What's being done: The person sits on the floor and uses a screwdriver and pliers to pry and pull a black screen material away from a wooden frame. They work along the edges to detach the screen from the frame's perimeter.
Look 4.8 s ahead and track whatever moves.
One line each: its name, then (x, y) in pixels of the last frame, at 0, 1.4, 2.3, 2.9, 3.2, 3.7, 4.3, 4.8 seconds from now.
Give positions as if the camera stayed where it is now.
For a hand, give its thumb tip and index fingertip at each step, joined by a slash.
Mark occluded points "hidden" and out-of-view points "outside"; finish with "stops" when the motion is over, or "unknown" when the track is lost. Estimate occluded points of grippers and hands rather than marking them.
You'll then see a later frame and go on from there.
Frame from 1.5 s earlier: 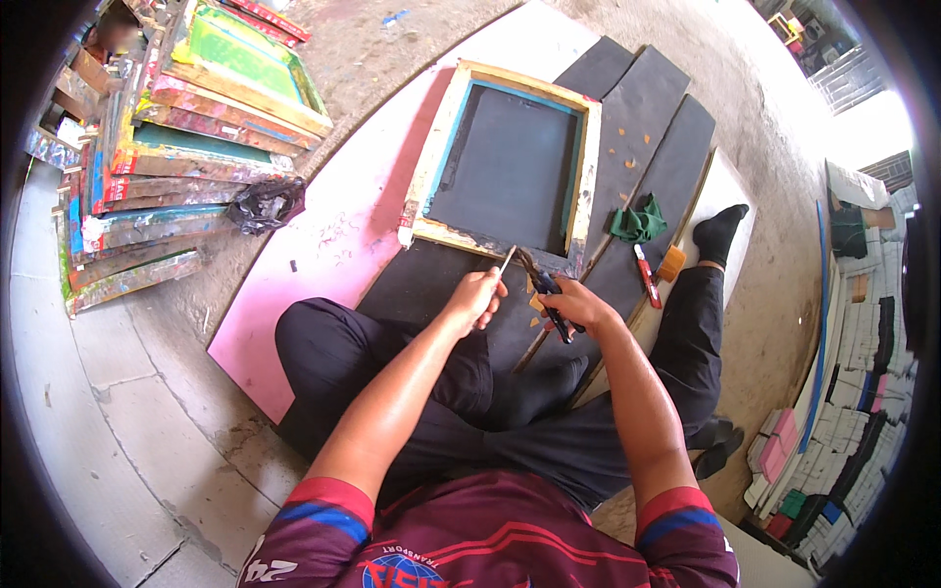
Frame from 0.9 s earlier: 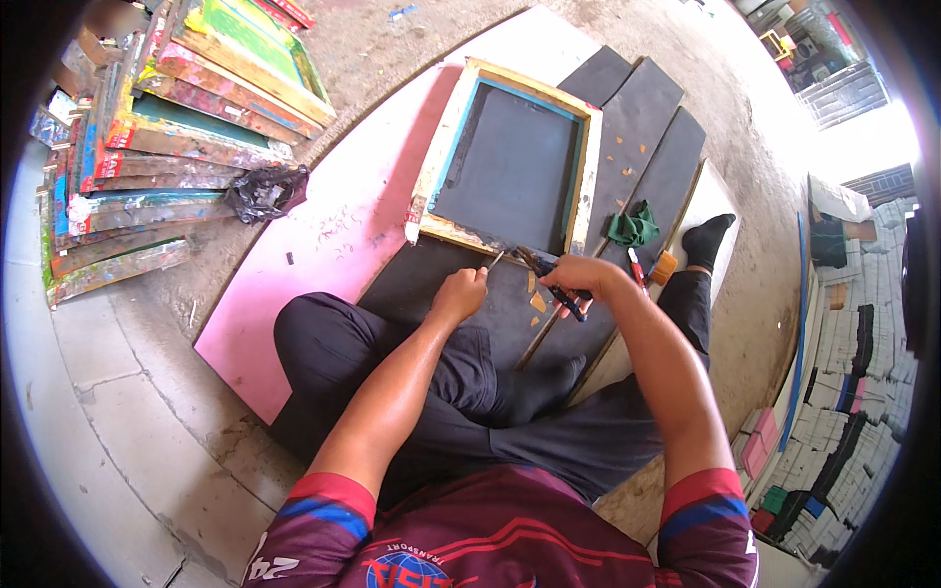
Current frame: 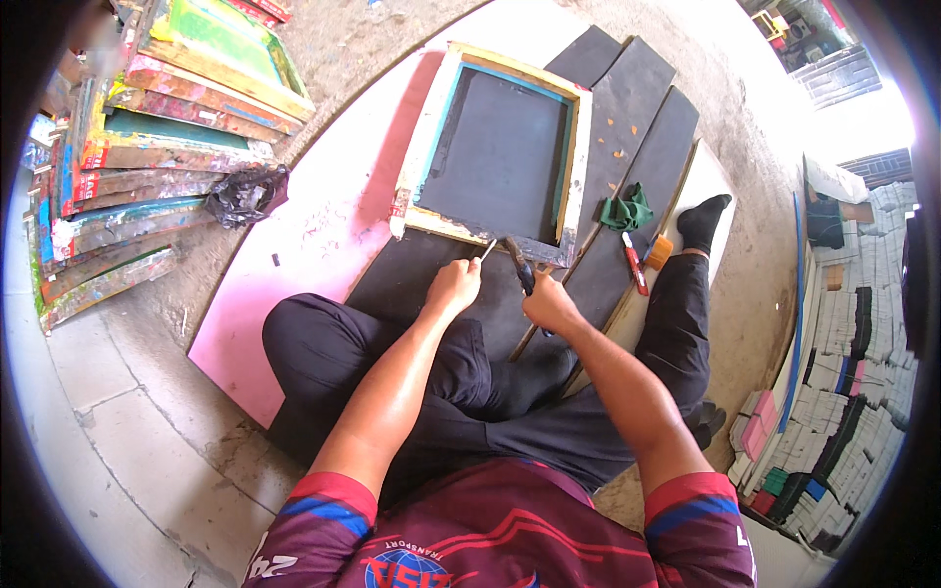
small red-handled screwdriver: (484, 256) (369, 200) (482, 260) (482, 253) (485, 247) (465, 251) (470, 255) (443, 244)
dark-handled pliers: (523, 270) (509, 275) (520, 280) (516, 288) (520, 282) (517, 270) (511, 268) (482, 296)
left hand: (474, 257)/(467, 279) (381, 215)/(373, 222) (478, 265)/(485, 286) (481, 259)/(479, 273) (485, 257)/(479, 274) (461, 258)/(461, 277) (466, 260)/(467, 279) (461, 253)/(460, 262)
right hand: (533, 297)/(533, 284) (507, 286)/(506, 286) (519, 295)/(513, 292) (516, 303)/(510, 298) (515, 300)/(511, 294) (512, 285)/(513, 281) (511, 292)/(512, 292) (486, 324)/(488, 314)

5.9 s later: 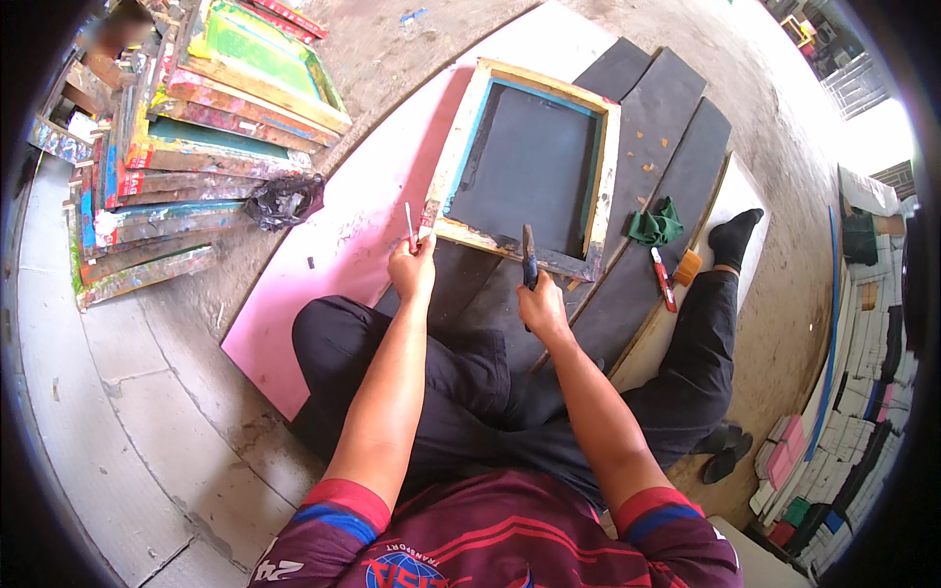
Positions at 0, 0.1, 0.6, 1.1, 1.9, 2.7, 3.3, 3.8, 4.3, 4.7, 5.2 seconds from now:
small red-handled screwdriver: (412, 232) (410, 232) (414, 232) (413, 232) (414, 233) (415, 248) (460, 251) (376, 209) (423, 212) stops
dark-handled pliers: (529, 265) (529, 260) (528, 261) (530, 265) (531, 275) (523, 286) (507, 303) (522, 286) (520, 280) (517, 281) (512, 281)
left hand: (429, 236)/(422, 240) (429, 236)/(422, 240) (431, 236)/(424, 239) (431, 235)/(425, 240) (432, 235)/(426, 241) (441, 240)/(439, 261) (481, 260)/(479, 265) (393, 212)/(386, 222) (429, 223)/(426, 223) stops
right hand: (521, 287)/(529, 282) (523, 287)/(531, 281) (524, 287)/(532, 279) (525, 287)/(533, 282) (529, 292)/(533, 291) (520, 307)/(527, 305) (505, 330)/(509, 323) (510, 302)/(514, 305) (506, 297)/(513, 301) (508, 302)/(513, 304) (506, 302)/(501, 297)

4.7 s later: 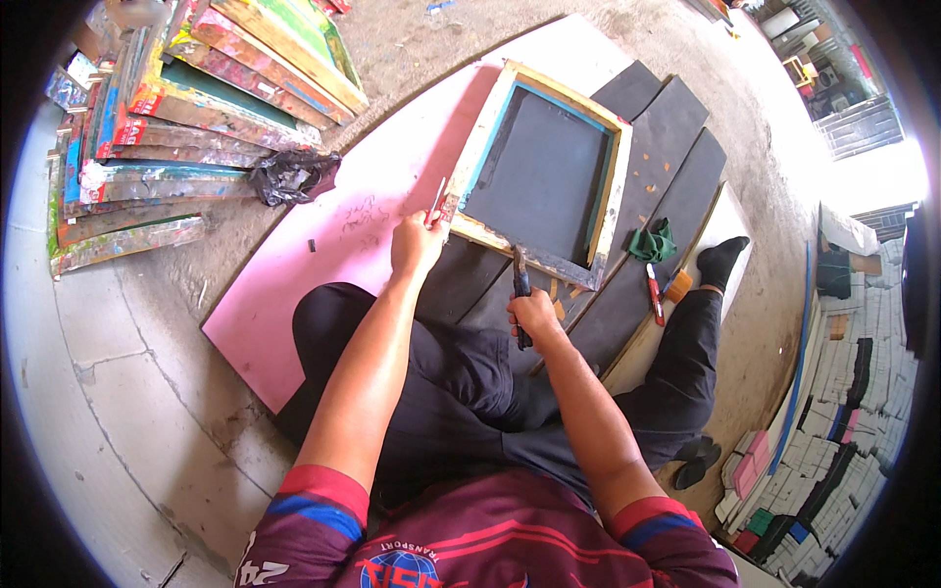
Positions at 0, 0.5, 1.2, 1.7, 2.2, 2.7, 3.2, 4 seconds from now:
small red-handled screwdriver: (434, 207) (430, 206) (471, 224) (372, 203) (431, 208) (437, 214) (461, 221) (384, 202)
dark-handled pliers: (520, 284) (517, 283) (495, 290) (515, 277) (513, 275) (505, 286) (492, 282) (508, 285)
left hand: (442, 219)/(435, 220) (439, 217)/(432, 219) (476, 238)/(462, 241) (394, 199)/(386, 216) (445, 224)/(435, 212) (453, 222)/(446, 221) (472, 234)/(465, 235) (392, 197)/(386, 211)
right hand: (511, 304)/(513, 306) (510, 303)/(504, 298) (492, 311)/(486, 304) (502, 292)/(506, 297) (504, 295)/(503, 289) (499, 313)/(489, 295) (490, 312)/(476, 292) (492, 300)/(494, 299)

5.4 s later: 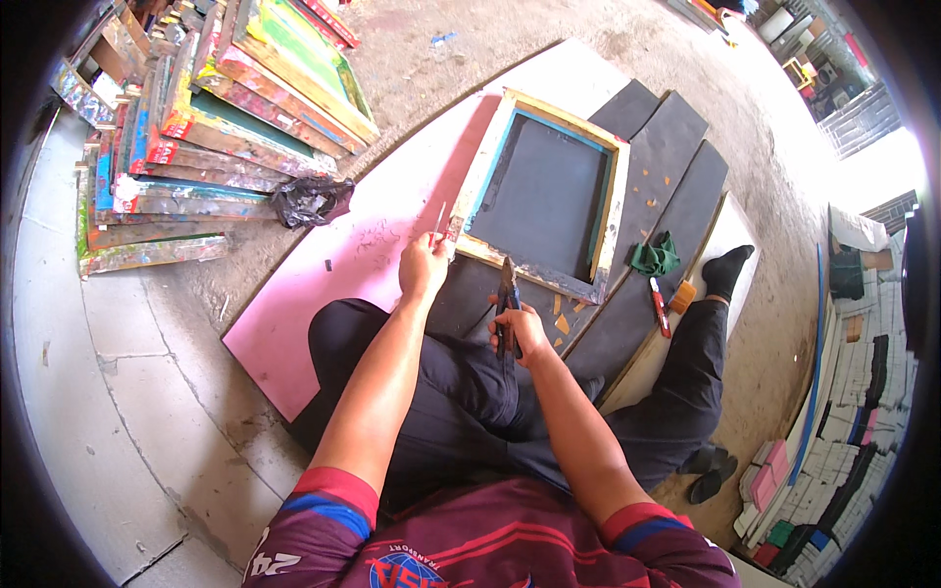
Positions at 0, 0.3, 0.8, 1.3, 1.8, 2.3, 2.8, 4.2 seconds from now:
small red-handled screwdriver: (435, 229) (465, 245) (404, 227) (426, 227) (433, 230) (457, 242) (402, 225) (454, 239)
dark-handled pliers: (507, 295) (490, 296) (507, 293) (500, 288) (500, 288) (484, 296) (495, 297) (478, 290)
left hand: (445, 242)/(440, 237) (474, 253)/(464, 253) (418, 229)/(412, 238) (439, 237)/(434, 241) (446, 241)/(440, 239) (469, 250)/(460, 251) (415, 226)/(407, 238) (463, 248)/(460, 249)
right hand: (500, 318)/(491, 300) (484, 322)/(475, 302) (494, 306)/(496, 305) (486, 300)/(491, 301) (491, 306)/(484, 291) (482, 323)/(471, 301) (482, 310)/(484, 306) (474, 312)/(464, 298)

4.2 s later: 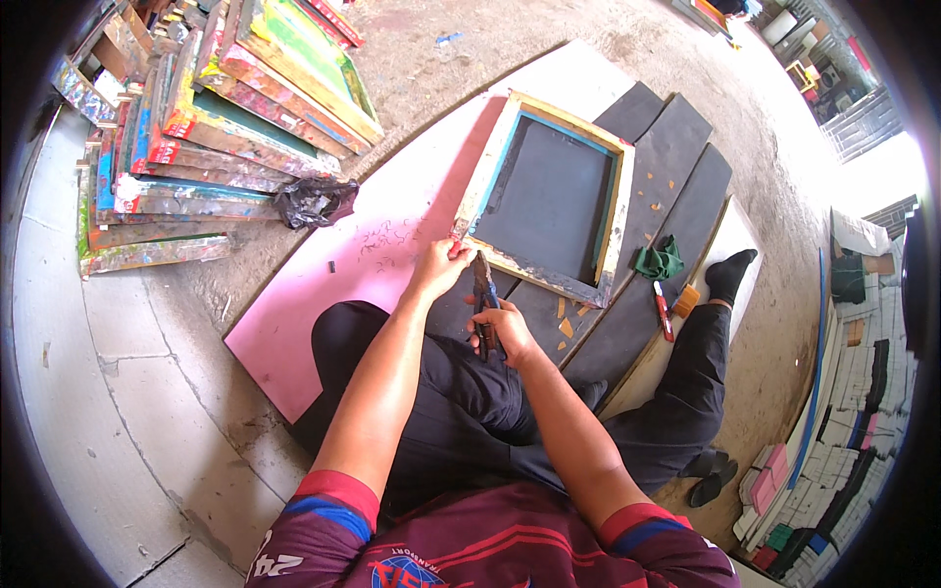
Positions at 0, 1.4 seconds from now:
small red-handled screwdriver: (460, 241) (426, 224)
left hand: (469, 250)/(466, 251) (446, 232)/(438, 239)

